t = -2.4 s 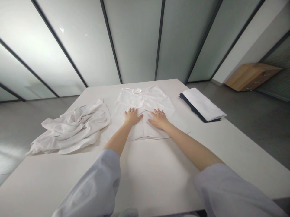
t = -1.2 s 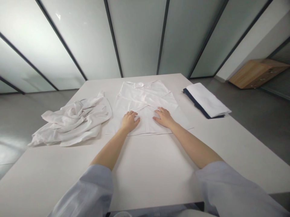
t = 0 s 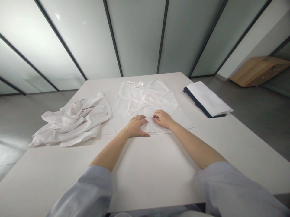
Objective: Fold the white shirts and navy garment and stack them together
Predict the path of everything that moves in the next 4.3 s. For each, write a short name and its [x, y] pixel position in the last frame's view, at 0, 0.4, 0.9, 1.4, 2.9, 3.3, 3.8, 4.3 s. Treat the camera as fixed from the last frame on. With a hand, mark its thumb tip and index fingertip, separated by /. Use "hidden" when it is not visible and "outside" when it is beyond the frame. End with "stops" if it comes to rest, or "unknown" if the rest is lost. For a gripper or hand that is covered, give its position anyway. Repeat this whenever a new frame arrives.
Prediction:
white shirt: [146, 106] [146, 107] [146, 106] [146, 103] [148, 117] stops
left hand: [149, 137]/[148, 123] [145, 131]/[149, 130] [130, 130]/[138, 126] [115, 123]/[121, 119] [119, 102]/[118, 105] [120, 105]/[120, 105] [114, 100]/[112, 99] [144, 111]/[140, 106]
right hand: [154, 118]/[153, 119] [155, 119]/[157, 122] [155, 134]/[155, 127] [182, 122]/[177, 122] [175, 97]/[174, 98] [170, 99]/[169, 99] [176, 95]/[177, 97] [145, 110]/[146, 106]

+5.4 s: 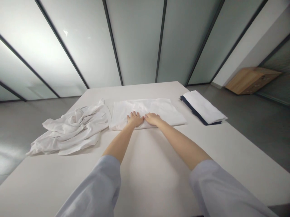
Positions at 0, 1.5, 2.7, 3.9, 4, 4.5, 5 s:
white shirt: [145, 113] [145, 113] [145, 113] [148, 124] stops
left hand: [143, 117]/[138, 113] [127, 121]/[122, 117] [132, 124]/[131, 121] [137, 121]/[137, 118] [133, 121]/[132, 116] [133, 121]/[130, 116] [130, 116]/[123, 111]
right hand: [145, 117]/[145, 117] [160, 116]/[163, 113] [159, 121]/[157, 118] [160, 116]/[160, 114] [162, 116]/[162, 114] [163, 116]/[163, 115] [161, 116]/[163, 109]

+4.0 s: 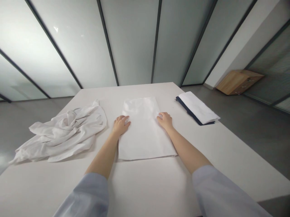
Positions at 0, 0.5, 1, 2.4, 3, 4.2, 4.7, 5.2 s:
white shirt: [144, 125] [144, 125] [143, 127] [142, 103] [140, 115] [141, 117] [140, 120] [141, 122]
left hand: [130, 122]/[129, 117] [129, 122]/[126, 118] [127, 117]/[120, 112] [123, 92]/[122, 89] [122, 128]/[123, 122] [121, 121]/[121, 122] [120, 120]/[120, 123] [121, 123]/[121, 115]
right hand: [158, 117]/[159, 115] [159, 117]/[160, 116] [158, 117]/[159, 109] [166, 89]/[163, 88] [160, 125]/[155, 119] [159, 120]/[157, 119] [158, 117]/[160, 119] [157, 118]/[156, 113]

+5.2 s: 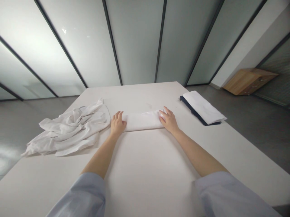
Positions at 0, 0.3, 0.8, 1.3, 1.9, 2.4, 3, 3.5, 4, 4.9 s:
white shirt: [143, 121] [143, 121] [141, 123] [140, 127] [140, 127] [141, 124] [145, 118] [145, 118] [148, 118] [199, 99]
left hand: [123, 121]/[124, 114] [127, 121]/[127, 116] [122, 121]/[122, 115] [121, 121]/[121, 120] [121, 123]/[119, 120] [115, 116]/[115, 116] [126, 123]/[125, 116] stops
right hand: [160, 117]/[158, 113] [158, 119]/[155, 116] [159, 122]/[156, 118] [160, 123]/[156, 121] [161, 122]/[157, 121] [162, 120]/[159, 119] [160, 121]/[161, 120] [148, 117]/[154, 116] [150, 119]/[155, 116] [204, 96]/[210, 100]

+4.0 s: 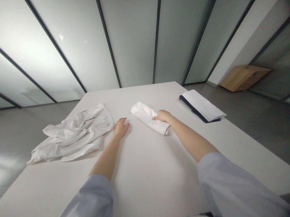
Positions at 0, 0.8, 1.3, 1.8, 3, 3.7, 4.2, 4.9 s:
white shirt: [150, 118] [198, 97] [201, 104] hidden [207, 104] stops
right hand: [152, 119]/[157, 116] [203, 95]/[209, 98] [206, 101]/[210, 104] unknown

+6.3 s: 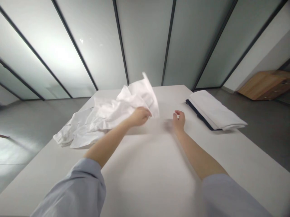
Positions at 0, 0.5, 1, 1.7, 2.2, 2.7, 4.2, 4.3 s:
white shirt: [126, 105] [141, 124] [156, 119] [145, 123] [144, 126] [141, 125] [156, 136] [156, 136]
left hand: [145, 118]/[152, 118] [145, 136]/[144, 136] [142, 133]/[143, 132] [142, 129]/[139, 121] [131, 118]/[132, 123] [101, 110]/[102, 106] [134, 124]/[132, 119] [135, 124]/[133, 118]
right hand: [175, 114]/[174, 111] [154, 128]/[154, 122] [166, 123]/[171, 123] [162, 127]/[162, 122] [167, 123]/[167, 122] [162, 128]/[163, 120] unknown

